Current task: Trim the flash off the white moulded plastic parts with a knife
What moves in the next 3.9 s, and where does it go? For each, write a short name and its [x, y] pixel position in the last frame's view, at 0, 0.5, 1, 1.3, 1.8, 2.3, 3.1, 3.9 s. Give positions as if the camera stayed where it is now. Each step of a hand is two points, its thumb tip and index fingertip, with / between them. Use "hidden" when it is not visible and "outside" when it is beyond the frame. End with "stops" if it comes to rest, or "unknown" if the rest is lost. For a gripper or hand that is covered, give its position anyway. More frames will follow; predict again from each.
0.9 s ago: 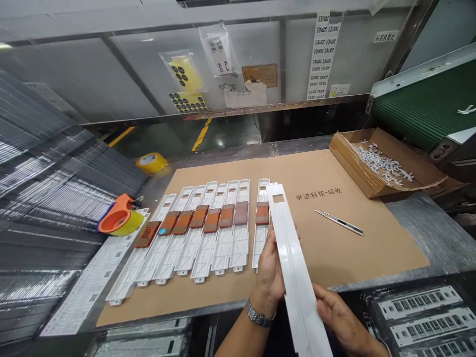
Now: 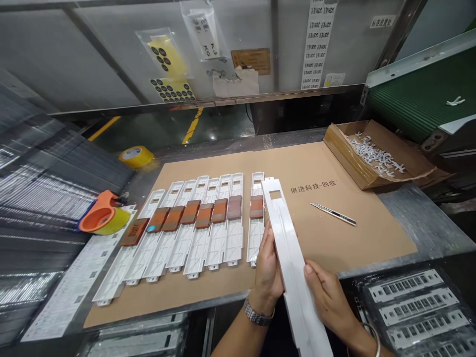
long white plastic part with square hole: [291, 263] [293, 259] [294, 261] [294, 257] [289, 243] [292, 251] [306, 256] [304, 255]
left hand: [274, 227]/[279, 219] [277, 232]/[280, 221] [276, 234]/[277, 221] [277, 232]/[284, 223] [285, 232]/[287, 232] [285, 231]/[287, 227] [298, 243]/[301, 235] [297, 241]/[301, 231]
right hand: [304, 265]/[290, 267] [298, 271]/[296, 269] [308, 256]/[303, 280] [298, 281]/[294, 267] [296, 293]/[291, 269] [311, 276]/[300, 263] [312, 207]/[311, 228] [311, 213]/[304, 225]

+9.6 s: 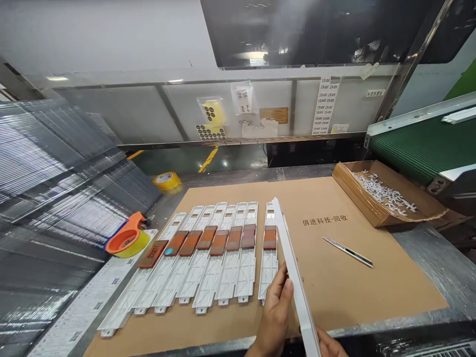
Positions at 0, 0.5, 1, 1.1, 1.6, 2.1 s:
long white plastic part with square hole: [295, 278] [300, 274] [305, 281] [305, 282] [310, 282] [313, 285]
left hand: [290, 279]/[291, 260] [297, 280]/[297, 260] [303, 281]/[298, 256] [304, 280]/[300, 256] [310, 277]/[307, 257] [311, 279]/[310, 258]

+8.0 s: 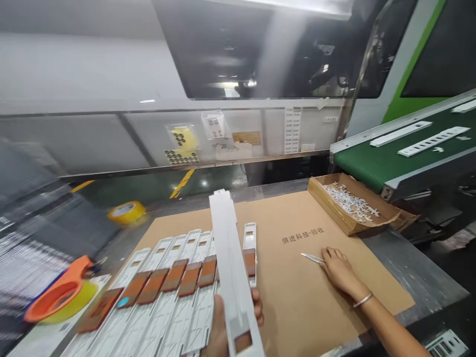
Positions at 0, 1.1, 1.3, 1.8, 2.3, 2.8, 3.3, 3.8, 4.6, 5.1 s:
long white plastic part with square hole: [234, 273] [221, 288] [222, 289] [222, 290] [225, 290] [224, 277] [211, 284] [210, 286] [250, 287] [240, 275]
slim metal utility knife: [320, 261] outside outside outside outside [301, 354] [299, 324] [300, 324] [346, 314] [350, 294]
left hand: [224, 292]/[254, 297] [214, 292]/[226, 294] [215, 292]/[227, 295] [216, 292]/[228, 299] [217, 293]/[230, 302] [223, 287]/[238, 273] [245, 290]/[226, 277] [247, 291]/[226, 278] [250, 317]/[257, 301] [187, 307]/[224, 274]
right hand: [321, 255]/[319, 251] outside outside outside outside outside [304, 336]/[295, 317] [305, 336]/[298, 314] [331, 300]/[327, 279] [325, 290]/[321, 284]

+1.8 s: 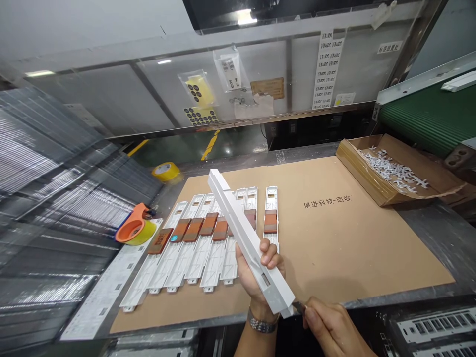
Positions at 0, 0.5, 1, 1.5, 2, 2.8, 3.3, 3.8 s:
long white plastic part with square hole: [249, 243] [252, 243] [250, 231] [238, 237] [237, 238] [276, 244] [266, 232] [256, 230]
slim metal utility knife: [302, 309] [303, 313] [326, 308] [323, 282] [324, 282] [381, 285] [390, 268] [345, 298]
left hand: [243, 243]/[254, 251] [245, 244]/[257, 254] [250, 240]/[263, 230] [271, 247]/[252, 232] [273, 247]/[251, 232] [277, 271]/[282, 257] [218, 252]/[250, 229] [272, 234]/[263, 225]
right hand: [306, 310]/[312, 335] [304, 313]/[310, 343] [327, 313]/[308, 312] [328, 293]/[319, 275] [329, 293]/[323, 273] [364, 269]/[360, 248] [359, 259]/[352, 252] [344, 293]/[325, 283]

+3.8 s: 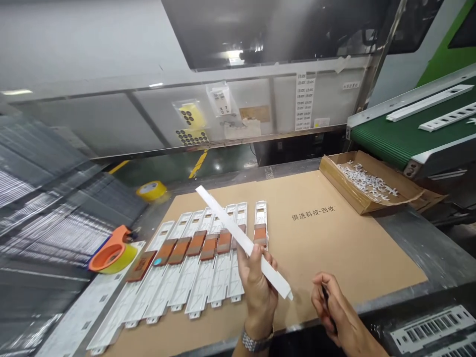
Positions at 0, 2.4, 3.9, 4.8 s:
long white plastic part with square hole: [244, 242] [250, 232] [228, 251] [257, 239]
slim metal utility knife: [327, 300] [320, 313] [313, 284] [342, 285]
left hand: [259, 245]/[251, 237] [262, 246]/[257, 234] [272, 255]/[252, 246] [290, 269]/[276, 244]
right hand: [326, 295]/[310, 289] [317, 314]/[316, 328] [318, 291]/[313, 274] [324, 283]/[324, 268]

